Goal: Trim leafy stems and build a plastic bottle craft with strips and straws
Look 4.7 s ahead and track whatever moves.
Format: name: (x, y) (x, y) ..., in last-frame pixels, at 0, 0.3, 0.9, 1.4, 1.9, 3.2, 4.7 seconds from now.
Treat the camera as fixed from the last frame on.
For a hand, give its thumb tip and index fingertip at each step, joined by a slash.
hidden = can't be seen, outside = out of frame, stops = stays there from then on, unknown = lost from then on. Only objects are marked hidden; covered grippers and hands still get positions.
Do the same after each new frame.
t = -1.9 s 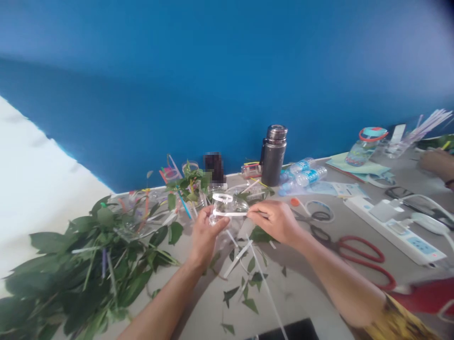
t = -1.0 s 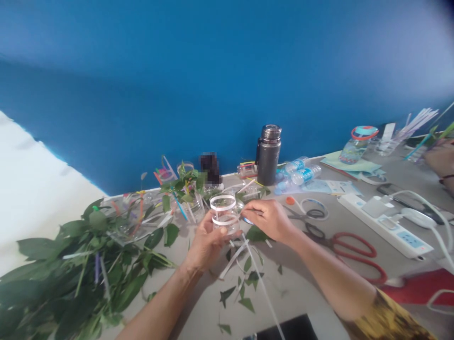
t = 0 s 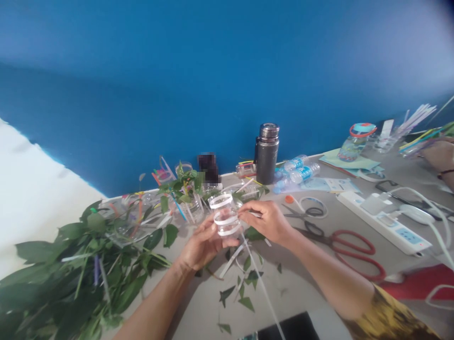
white tape roll: (248, 222) (246, 223) (245, 224) (246, 223) (247, 221) (243, 226) (244, 240)
left hand: (219, 224)/(229, 212) (221, 223)/(229, 211) (225, 226)/(228, 212) (218, 228)/(230, 216) (221, 223)/(230, 211) (228, 225)/(221, 210) (229, 225)/(224, 209)
right hand: (240, 215)/(238, 217) (238, 215)/(238, 217) (238, 216)/(239, 222) (236, 216)/(238, 220) (239, 213)/(240, 216) (237, 220)/(236, 223) (316, 210)/(315, 213)

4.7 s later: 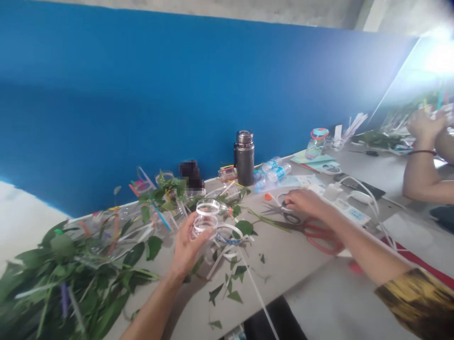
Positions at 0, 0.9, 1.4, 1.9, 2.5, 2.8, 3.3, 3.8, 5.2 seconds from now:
clear plastic bottle section with white tape bands: (206, 218) (203, 218) (211, 221) (211, 219) (203, 219) (200, 220) (196, 216) (204, 217) (195, 211)
white tape roll: (228, 238) (213, 245) (218, 244) (214, 247) (216, 238) (216, 243) (214, 246) (212, 249) (208, 241)
black-handled scissors: (284, 211) (250, 212) (246, 214) (244, 217) (244, 216) (249, 204) (271, 209) hidden (264, 211)
left hand: (214, 226)/(208, 212) (213, 226)/(197, 207) (217, 230)/(203, 208) (216, 229)/(204, 209) (193, 224)/(207, 219) (188, 222)/(206, 221) (183, 212)/(205, 214) (190, 213)/(209, 216) (184, 212)/(201, 214)
right hand: (290, 204)/(290, 207) (263, 220)/(251, 209) (256, 217)/(260, 212) (253, 217)/(260, 217) (244, 224)/(258, 223) (250, 212)/(261, 215) (277, 215)/(279, 213) unknown

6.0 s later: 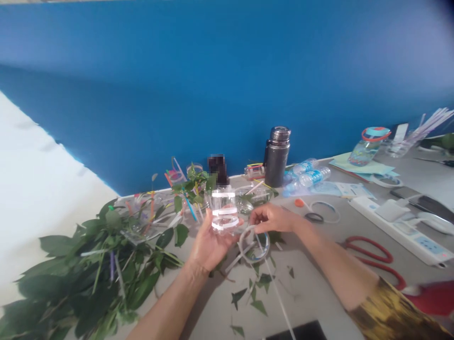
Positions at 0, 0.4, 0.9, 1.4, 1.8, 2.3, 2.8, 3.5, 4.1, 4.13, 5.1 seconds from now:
white tape roll: (254, 244) (293, 204) (293, 209) stops
left hand: (212, 207)/(228, 208) (215, 207)/(231, 207) (212, 207)/(232, 209) (214, 209)/(234, 213) stops
right hand: (254, 231)/(252, 228) (294, 194)/(294, 197) (295, 201)/(300, 201) (243, 228)/(234, 214) (241, 234)/(228, 219) (238, 232)/(227, 213) (238, 235)/(225, 214) (238, 235)/(228, 216) (238, 232)/(227, 218) (239, 233)/(227, 218) (232, 230)/(231, 207)

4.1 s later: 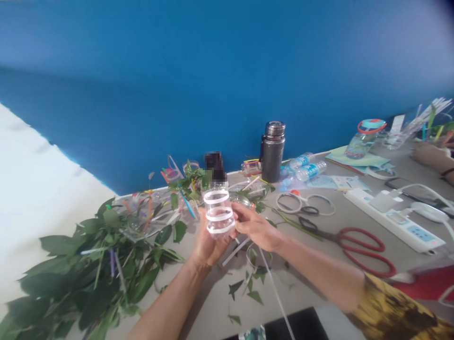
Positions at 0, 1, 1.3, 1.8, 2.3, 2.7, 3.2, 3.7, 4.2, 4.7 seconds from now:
clear plastic bottle section with white tape bands: (219, 210) (225, 204) (231, 198) (233, 202) (234, 205) (236, 205) (236, 204) (234, 206) stops
right hand: (233, 227)/(222, 213) (227, 225)/(227, 203) (235, 214)/(230, 204) (230, 219)/(230, 205) (229, 223)/(237, 203) (230, 222)/(239, 199) (234, 220)/(241, 201) (232, 222)/(240, 202) stops

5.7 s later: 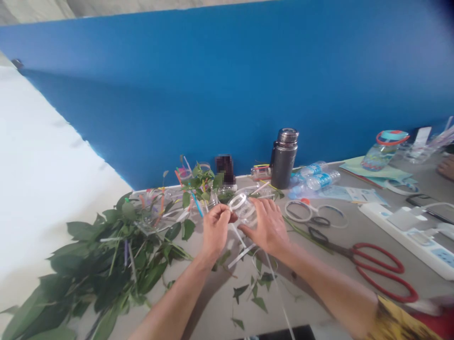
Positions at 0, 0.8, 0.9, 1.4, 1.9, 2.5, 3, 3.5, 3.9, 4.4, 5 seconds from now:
clear plastic bottle section with white tape bands: (243, 209) (251, 204) (255, 201) (273, 191) (298, 198) (278, 188) (255, 197) (246, 202) (240, 204) stops
white tape backing strip: (233, 204) (232, 205) (233, 204) (244, 200) (251, 198) (243, 233) hidden hidden hidden hidden hidden
left hand: (230, 212)/(232, 216) (225, 215)/(223, 221) (224, 214)/(223, 219) (229, 212)/(226, 215) (230, 215)/(228, 218) (235, 227)/(234, 236) (238, 216)/(238, 210) (251, 222)/(243, 206) (249, 221)/(237, 205) (253, 221)/(243, 205) (252, 222)/(241, 204)
right hand: (242, 222)/(248, 200) (260, 202)/(250, 203) (264, 196)/(252, 202) (281, 184)/(267, 195) (294, 180)/(264, 190) (293, 185)/(267, 184) (257, 213)/(253, 191) unknown

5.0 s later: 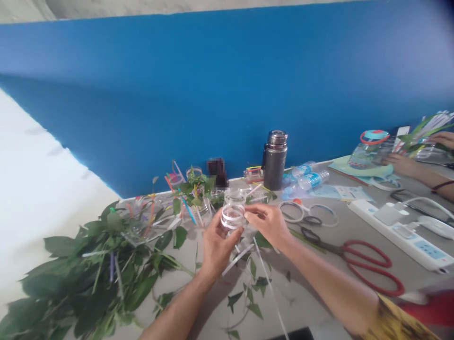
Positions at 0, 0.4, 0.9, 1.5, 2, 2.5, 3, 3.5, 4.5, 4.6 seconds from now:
clear plastic bottle section with white tape bands: (233, 210) (235, 211) (235, 207) (242, 201) (242, 204) (241, 207) stops
left hand: (244, 227)/(233, 209) (244, 228)/(233, 209) (241, 226)/(233, 207) (231, 213)/(231, 211) (231, 214)/(234, 211) (228, 214)/(234, 213) (228, 215)/(234, 214) (230, 216)/(235, 214) (227, 219)/(233, 218) (226, 220)/(232, 219)
right hand: (244, 214)/(240, 212) (247, 213)/(243, 214) (242, 216)/(237, 208) (240, 217)/(241, 206) (239, 221)/(246, 212) (237, 223)/(246, 214) stops

